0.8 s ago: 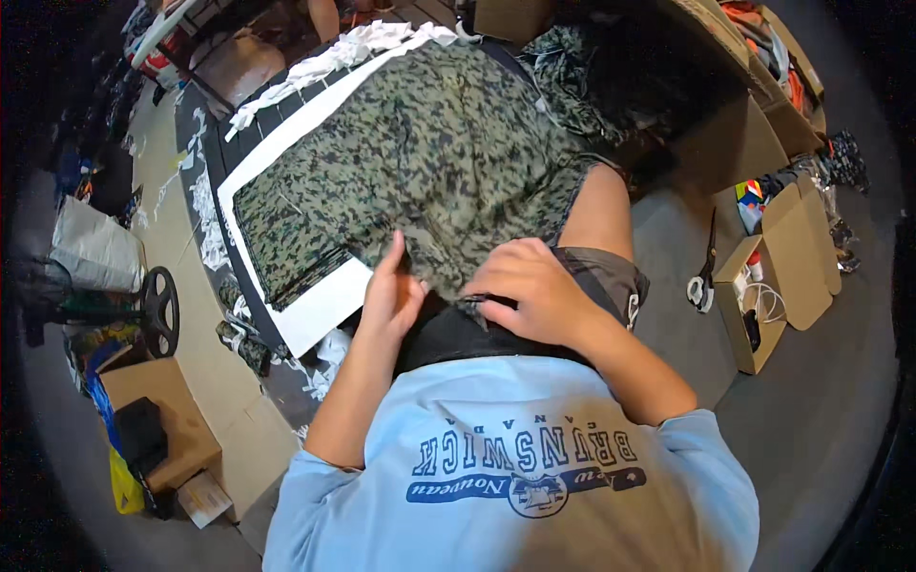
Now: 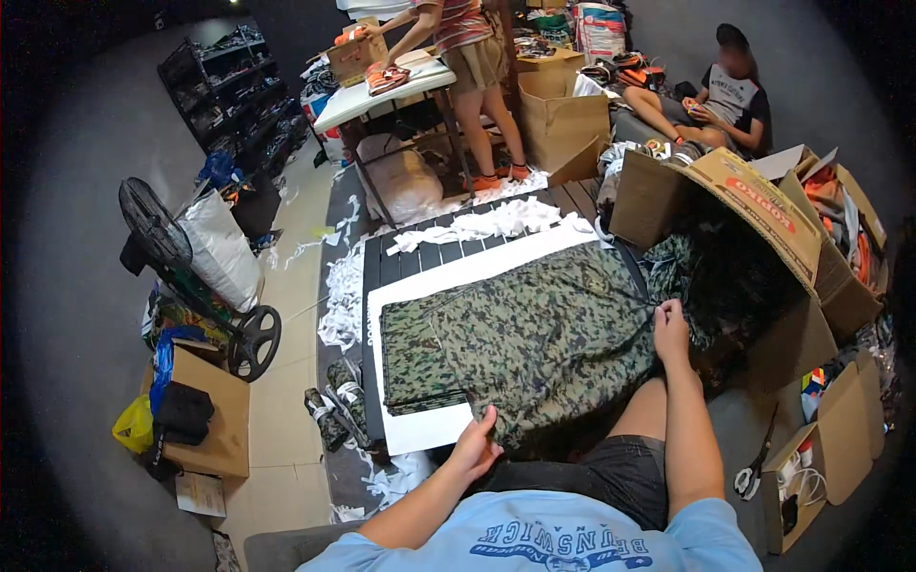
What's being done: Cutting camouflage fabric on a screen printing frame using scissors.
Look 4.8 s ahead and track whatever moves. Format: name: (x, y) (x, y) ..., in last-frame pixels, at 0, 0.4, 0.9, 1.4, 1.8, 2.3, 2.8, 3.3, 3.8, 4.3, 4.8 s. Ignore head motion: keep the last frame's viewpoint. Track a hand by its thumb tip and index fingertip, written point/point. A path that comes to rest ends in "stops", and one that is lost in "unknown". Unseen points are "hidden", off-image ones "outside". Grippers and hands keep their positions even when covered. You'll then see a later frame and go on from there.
camouflage fabric piece with pale underside: (544, 343) (551, 350) (537, 263) (529, 243) (528, 361) (536, 368) (511, 331) (503, 174) (634, 282) (563, 306) (504, 235)
left hand: (493, 410)/(505, 413) (478, 399)/(489, 403) (382, 237)/(411, 237) (334, 266)/(342, 259) (422, 375)/(426, 382) (435, 403)/(445, 408) (360, 300)/(380, 308) (279, 172)/(297, 159) (581, 223)/(598, 130) (408, 145)/(407, 133) (271, 133)/(279, 128)
right hand: (657, 316)/(660, 313) (656, 328)/(651, 330) (684, 181)/(667, 180) (681, 216)/(661, 217) (609, 354)/(598, 361) (631, 356)/(623, 358) (651, 240)/(645, 246) (681, 78)/(663, 81) (565, 193)/(559, 180) (734, 190)/(725, 177) (679, 83)/(674, 81)

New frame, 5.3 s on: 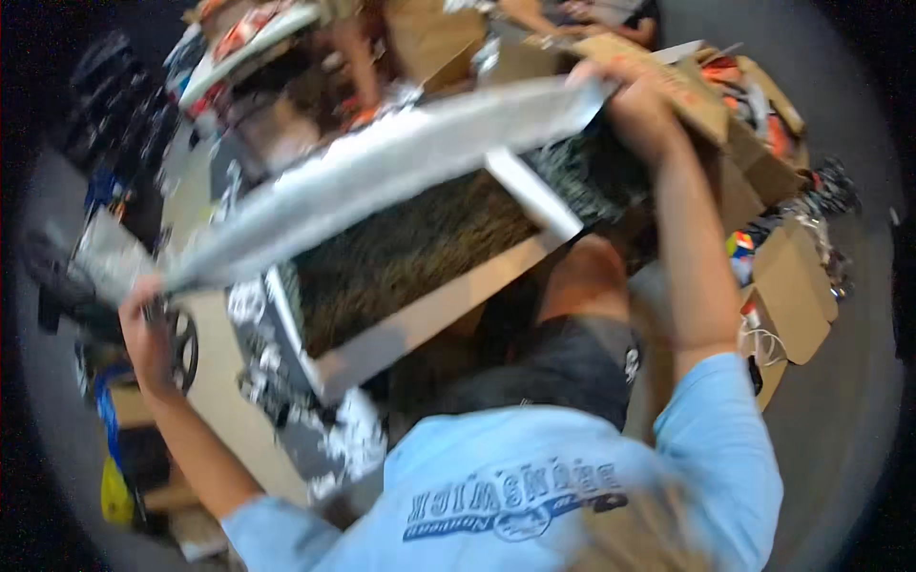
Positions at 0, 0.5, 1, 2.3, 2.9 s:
camouflage fabric piece with pale underside: (386, 169) (414, 227) (420, 243) (397, 224) (384, 222)
left hand: (150, 297)/(153, 286) (273, 352)/(271, 336) (281, 367)/(279, 358) (268, 240)/(273, 246) (301, 311)/(297, 309)
right hand: (596, 87)/(579, 77) (558, 207)/(551, 199) (570, 217)/(562, 211) (477, 140)/(488, 146) (519, 200)/(515, 191)

